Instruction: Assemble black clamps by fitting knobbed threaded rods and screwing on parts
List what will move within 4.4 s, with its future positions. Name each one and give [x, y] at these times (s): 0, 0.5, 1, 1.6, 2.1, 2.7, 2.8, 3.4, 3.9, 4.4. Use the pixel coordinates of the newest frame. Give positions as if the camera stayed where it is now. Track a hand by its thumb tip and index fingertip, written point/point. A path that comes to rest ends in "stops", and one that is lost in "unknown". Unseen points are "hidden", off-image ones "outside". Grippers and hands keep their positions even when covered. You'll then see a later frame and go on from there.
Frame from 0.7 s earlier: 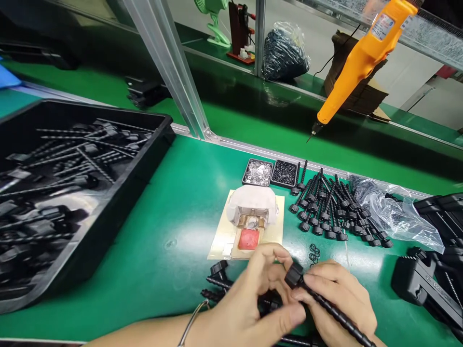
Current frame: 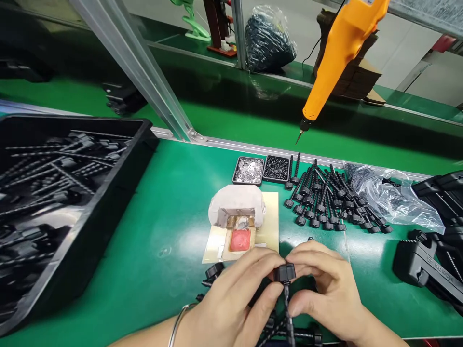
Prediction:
black knobbed threaded rod: [288, 301] [285, 309] [288, 306] [290, 295] [282, 305] [287, 306] [285, 304] [332, 267] [327, 259] [347, 195]
left hand: [269, 282]/[291, 272] [274, 279]/[292, 277] [278, 274]/[295, 259] [285, 270]/[293, 253] [287, 267]/[292, 274] [297, 331]/[294, 243] [290, 297]/[296, 247] [286, 272]/[294, 262] [298, 282]/[301, 281] [283, 282]/[287, 278]
right hand: [289, 319]/[287, 264] [284, 290]/[287, 277] [289, 276]/[288, 262] [289, 271]/[288, 249] [297, 274]/[282, 262] [299, 256]/[284, 256] [302, 252]/[290, 253] [317, 280]/[301, 268] [300, 284]/[293, 277] [332, 208]/[337, 227]

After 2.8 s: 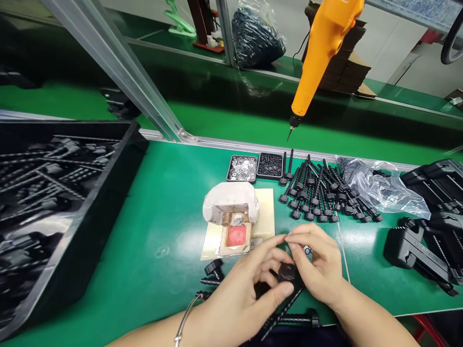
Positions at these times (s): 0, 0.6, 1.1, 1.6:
black knobbed threaded rod: [281, 291] [322, 254] [318, 247] [339, 187]
left hand: [286, 285]/[290, 239] [279, 260]/[289, 252] [291, 269]/[296, 269] [279, 272]/[283, 268]
right hand: [296, 242]/[284, 244] [308, 266]/[293, 256] [293, 271]/[287, 266] [324, 201]/[329, 218]

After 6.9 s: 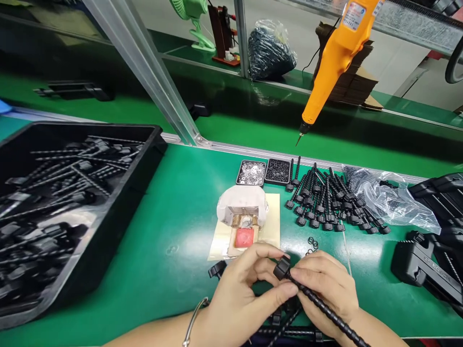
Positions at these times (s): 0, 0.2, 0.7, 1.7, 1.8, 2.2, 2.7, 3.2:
black knobbed threaded rod: [320, 304] [301, 301] [293, 307] [291, 302] [294, 297] [296, 219] [332, 206] hidden
left hand: [290, 286]/[282, 262] [281, 280]/[285, 262] [283, 290]/[301, 272] [278, 279]/[298, 272] [285, 268]/[291, 274] [289, 265]/[281, 289] [278, 313]/[283, 309] [285, 310]/[293, 293]
right hand: [295, 279]/[287, 276] [299, 287]/[288, 278] [285, 331]/[284, 267] [299, 280]/[288, 262] [296, 271]/[288, 253] [299, 256]/[297, 240] [323, 205]/[326, 200] [313, 268]/[309, 260]

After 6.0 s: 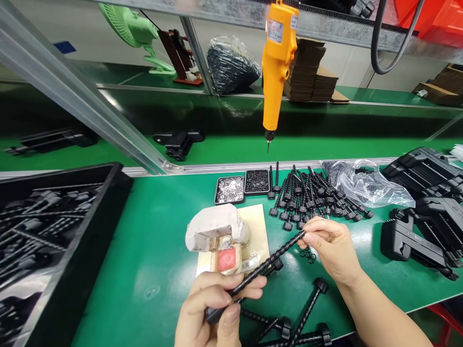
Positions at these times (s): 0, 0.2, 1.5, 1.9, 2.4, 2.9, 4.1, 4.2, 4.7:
black knobbed threaded rod: [255, 274] [246, 266] [254, 269] [256, 270] [268, 266] [278, 285] [289, 294] [283, 293] [308, 307]
right hand: [302, 234]/[301, 233] [301, 225]/[295, 228] [298, 235]/[301, 229] [299, 236]/[299, 228] [309, 243]/[310, 231] [326, 274]/[325, 252] [270, 338]/[270, 296] [275, 341]/[273, 294] [268, 300]/[266, 301]

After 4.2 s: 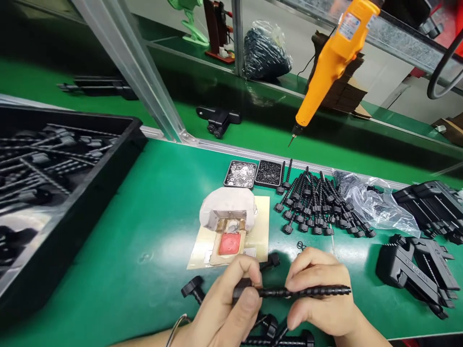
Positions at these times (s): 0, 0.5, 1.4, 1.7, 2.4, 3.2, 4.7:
black knobbed threaded rod: [291, 292] [312, 313] [277, 316] [278, 314] [278, 307] [329, 202] hidden
left hand: [249, 285]/[263, 295] [277, 299]/[278, 268] [265, 293]/[287, 282] [270, 289]/[283, 282] [271, 275]/[282, 271] [251, 328]/[263, 321] [299, 332]/outside
right hand: [280, 339]/[287, 290] [276, 295]/[271, 296] [268, 324]/[277, 277] [275, 297]/[281, 286] [283, 278]/[279, 258] [326, 206]/[329, 203] [300, 244]/[296, 248]

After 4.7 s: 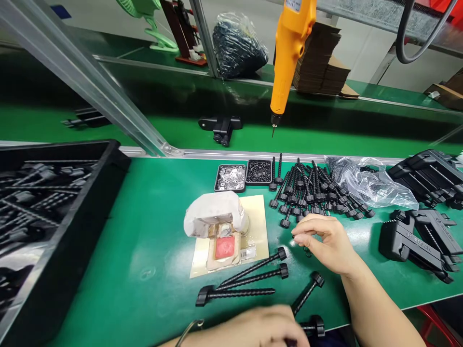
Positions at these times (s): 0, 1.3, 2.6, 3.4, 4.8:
black knobbed threaded rod: [289, 342] [273, 288] [287, 249] [294, 254] [266, 298]
left hand: [296, 322]/[301, 346] [283, 278]/[282, 290] [250, 271]/[263, 257] [256, 272]/[273, 266] [256, 274]/[275, 266]
right hand: [294, 237]/[290, 241] [281, 285]/[278, 273] [329, 252]/[320, 221] [295, 266]/[296, 248] [263, 315]/[265, 263]

